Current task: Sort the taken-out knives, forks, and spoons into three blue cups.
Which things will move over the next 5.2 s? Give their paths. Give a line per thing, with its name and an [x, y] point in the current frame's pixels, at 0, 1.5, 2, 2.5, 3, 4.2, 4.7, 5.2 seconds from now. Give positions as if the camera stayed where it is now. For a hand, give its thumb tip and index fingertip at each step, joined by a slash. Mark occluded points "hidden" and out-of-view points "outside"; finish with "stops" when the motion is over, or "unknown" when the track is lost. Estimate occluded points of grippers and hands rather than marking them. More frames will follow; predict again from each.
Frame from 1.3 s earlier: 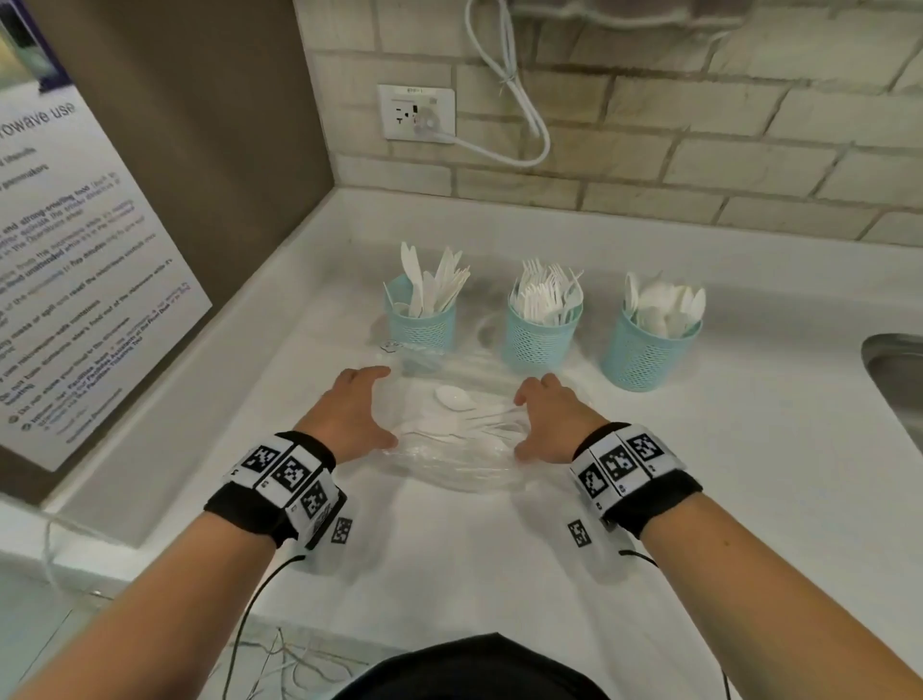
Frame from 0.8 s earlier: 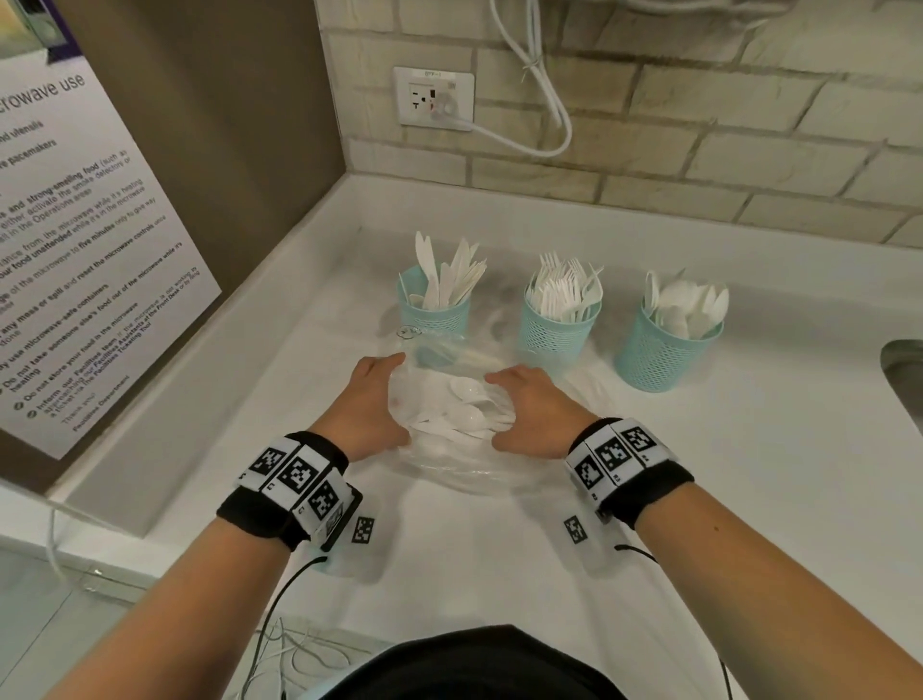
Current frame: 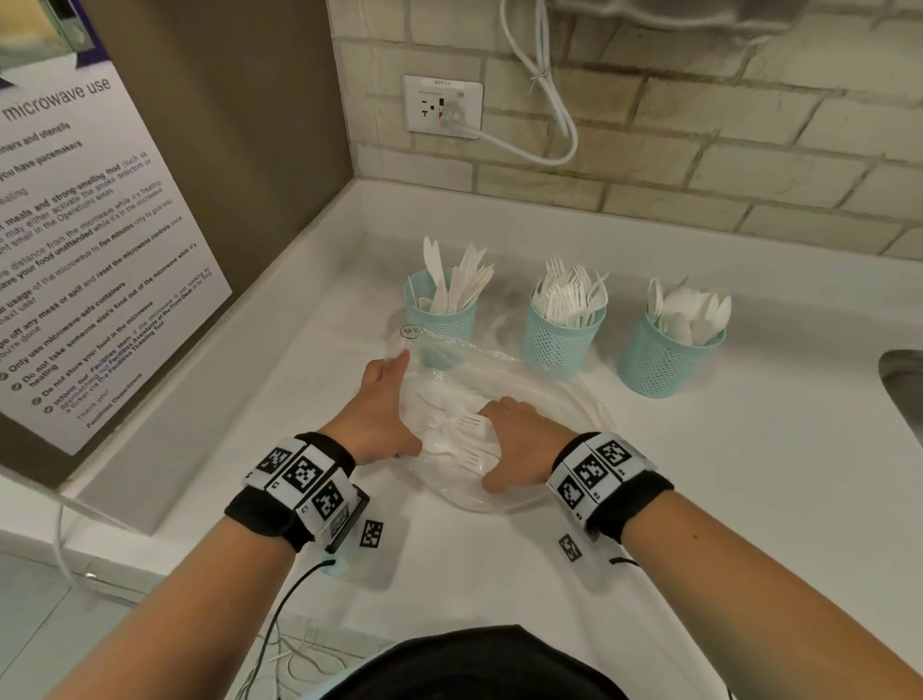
clear plastic bag: [483, 426] [456, 420] stops
bunch of white plastic cutlery: [454, 430] [487, 315] [447, 366] [455, 347] [461, 328] [413, 294] [419, 284] [406, 274]
left hand: [418, 449]/[403, 352] [489, 369]/[492, 323] [475, 389]/[477, 364] [482, 363]/[488, 352] [485, 355]/[485, 329] [425, 316]/[415, 306] [442, 308]/[435, 296] [430, 283]/[430, 273]
right hand: [482, 487]/[478, 417] [436, 345]/[443, 306] [445, 323]/[437, 333] [462, 303]/[453, 288] [491, 251]/[488, 246] [408, 252]/[425, 262] [455, 231]/[451, 247] [465, 245]/[459, 257]

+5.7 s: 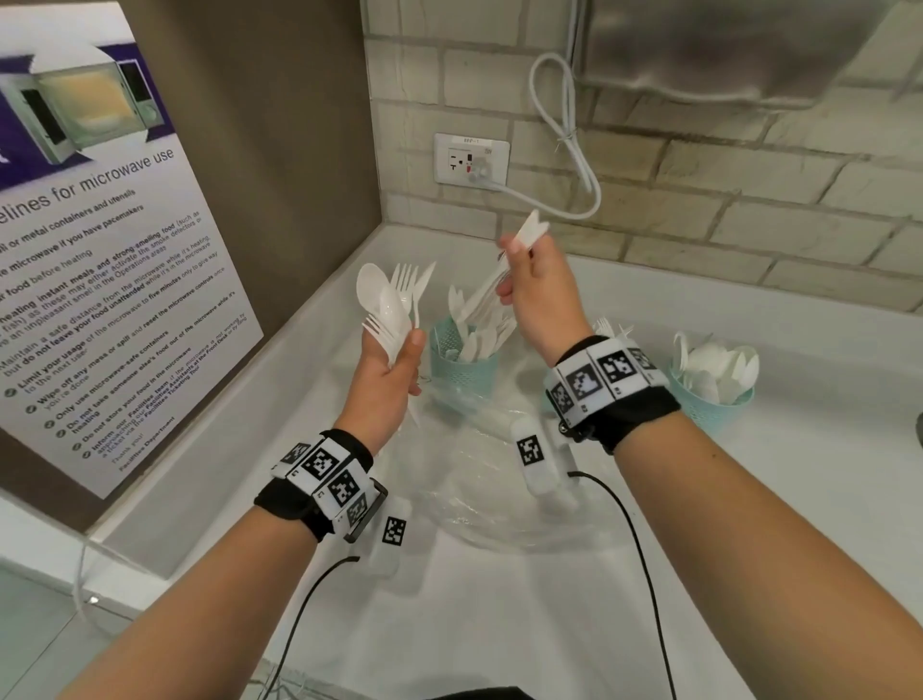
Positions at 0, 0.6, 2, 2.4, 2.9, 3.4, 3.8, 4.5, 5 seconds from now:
bunch of white plastic cutlery: [391, 310] [457, 329] [549, 314] [560, 317] [611, 330] [660, 304] [818, 325] [757, 356] [752, 357]
white plastic forks: hidden hidden [633, 349] [682, 285] hidden hidden hidden hidden hidden
left hand: [415, 329]/[402, 312] [474, 347]/[477, 351] [566, 336]/[555, 312] [575, 344]/[565, 323] [618, 355]/[606, 340] [691, 302]/[668, 301] [756, 352]/[727, 343] [714, 392]/[700, 377] [717, 393]/[699, 378]
right hand: [516, 234]/[501, 237] [478, 293]/[478, 287] [608, 350]/[621, 340] [687, 280]/[673, 255] [665, 282]/[642, 258] [671, 362]/[695, 304] [761, 345]/[747, 348] [732, 359]/[757, 340] [736, 361]/[767, 323]

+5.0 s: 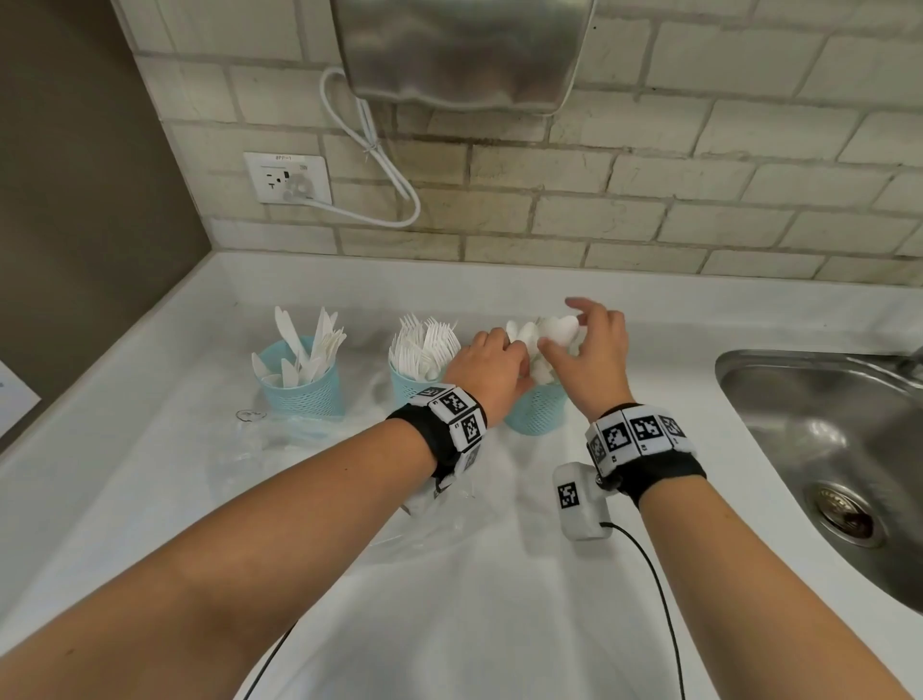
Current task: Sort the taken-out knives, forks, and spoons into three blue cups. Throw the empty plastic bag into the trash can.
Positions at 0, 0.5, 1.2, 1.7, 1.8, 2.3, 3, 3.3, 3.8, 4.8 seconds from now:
clear plastic bag: [404, 520] [404, 520] [344, 487] [343, 493] [344, 505] [342, 508] [332, 450] [293, 377] [334, 433] outside
left hand: [535, 372]/[523, 361] [476, 372]/[485, 372] [235, 478]/[207, 446] [250, 478]/[248, 457] [217, 481]/[191, 457] [229, 520]/[243, 443] [285, 587]/[240, 453] [225, 451]/[248, 407] [278, 540]/[327, 437] [473, 631]/[518, 679]
right hand: [544, 340]/[564, 303] [521, 358]/[503, 345] [442, 448]/[477, 461] [449, 474]/[466, 444] [477, 463]/[490, 440] [493, 488]/[469, 446] [402, 419]/[367, 356] [318, 379]/[313, 312] [352, 457]/[402, 404] outside

